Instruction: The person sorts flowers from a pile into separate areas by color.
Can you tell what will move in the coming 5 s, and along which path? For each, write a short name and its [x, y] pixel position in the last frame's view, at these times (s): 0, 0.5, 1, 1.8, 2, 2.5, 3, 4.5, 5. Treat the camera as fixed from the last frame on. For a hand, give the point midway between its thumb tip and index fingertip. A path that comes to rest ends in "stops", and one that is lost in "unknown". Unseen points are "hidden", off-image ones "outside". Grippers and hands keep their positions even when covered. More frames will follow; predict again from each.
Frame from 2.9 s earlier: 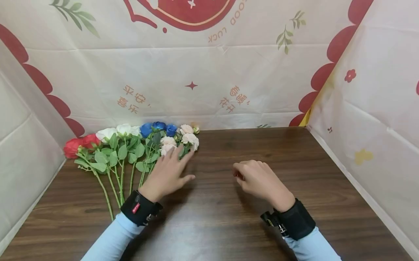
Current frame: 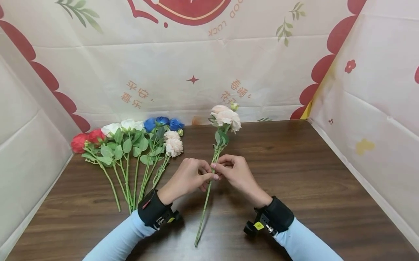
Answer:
pale pink flower stem: [215, 159] [220, 159] [243, 161] [302, 157] [305, 157] [309, 154] stops
left hand: [221, 177] [225, 179] [223, 174] [223, 170] [224, 170] [224, 172] [225, 172] [206, 166] [166, 164]
right hand: [220, 166] [222, 166] [250, 166] [308, 161] [312, 161] [319, 159] [322, 159] [222, 171] [223, 173]

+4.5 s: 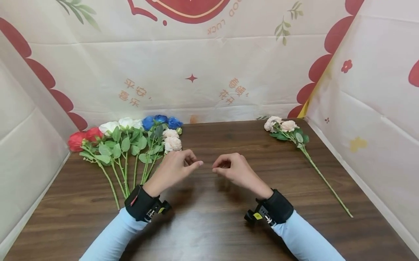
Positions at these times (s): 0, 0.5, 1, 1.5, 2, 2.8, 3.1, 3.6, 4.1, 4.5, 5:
pale pink flower stem: [165, 155] [165, 155] [163, 164] [163, 165] [171, 161] [201, 164] [206, 167] [210, 166] [233, 166] [268, 170] [286, 167]
left hand: [205, 164] [165, 163] [166, 168] [165, 167] [179, 162] [208, 163] [212, 164] stops
right hand: [220, 169] [222, 171] [224, 170] [225, 169] [225, 169] [211, 173] [210, 177] [213, 177] [239, 175] [272, 174] [292, 171]

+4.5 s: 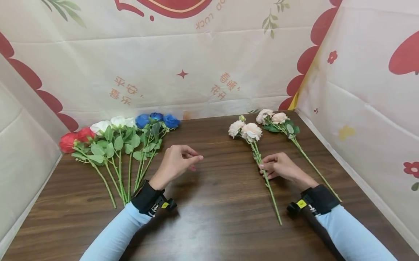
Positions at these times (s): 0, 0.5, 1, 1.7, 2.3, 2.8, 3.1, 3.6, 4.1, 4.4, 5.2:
pale pink flower stem: [260, 162] [277, 158] [285, 158] [285, 158] [282, 154] stops
dark blue rose: [148, 144] [148, 144] [148, 144] [148, 144] [148, 144] [148, 144] [148, 144] [148, 144] [148, 140] [150, 139] [144, 132]
left hand: [207, 158] [207, 158] [207, 158] [208, 158] [208, 158] [205, 156] [195, 152] [152, 151] [152, 156] [150, 153] [153, 142]
right hand: [265, 166] [284, 162] [293, 163] [296, 163] [274, 152] [227, 149] [218, 152] [220, 154] stops

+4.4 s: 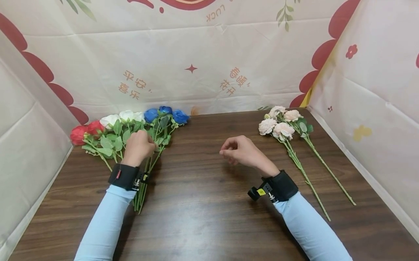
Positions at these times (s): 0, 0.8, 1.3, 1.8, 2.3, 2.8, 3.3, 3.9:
dark blue rose: [156, 138] [153, 132] [170, 137] [198, 143] [205, 145] [210, 147] [212, 148] [237, 146]
left hand: [157, 149] [161, 138] [179, 142] [207, 151] [215, 154] [219, 157] stops
right hand: [228, 153] [228, 152] [227, 154] [216, 155] [213, 151] [215, 149] [218, 149] [243, 143]

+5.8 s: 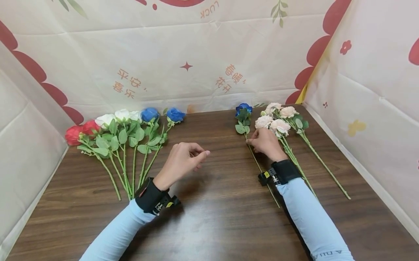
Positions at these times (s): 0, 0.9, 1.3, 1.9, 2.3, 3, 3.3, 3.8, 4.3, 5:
blue rose: [162, 141] [162, 141] [162, 141] [157, 144] [156, 146] [156, 137] [162, 138] [180, 146] [195, 150] [194, 151]
left hand: [214, 156] [186, 142] [161, 149] [156, 154] [160, 153] [166, 143] [171, 143] [193, 149] [207, 153] [211, 154]
right hand: [256, 142] [232, 148] [230, 150] [231, 150] [231, 150] [231, 150] [231, 149] [218, 152] [207, 151] [209, 150]

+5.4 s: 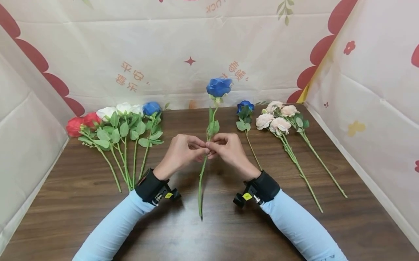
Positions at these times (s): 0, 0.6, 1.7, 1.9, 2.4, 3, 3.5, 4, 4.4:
blue rose: [209, 140] [220, 138] [227, 140] [227, 139] [226, 131] stops
left hand: [214, 148] [210, 144] [211, 147] [212, 147] [211, 146] [197, 141] [156, 141] [152, 147] [152, 146]
right hand: [213, 144] [232, 141] [238, 142] [237, 142] [235, 136] [220, 144] [216, 150] [212, 153] [212, 154]

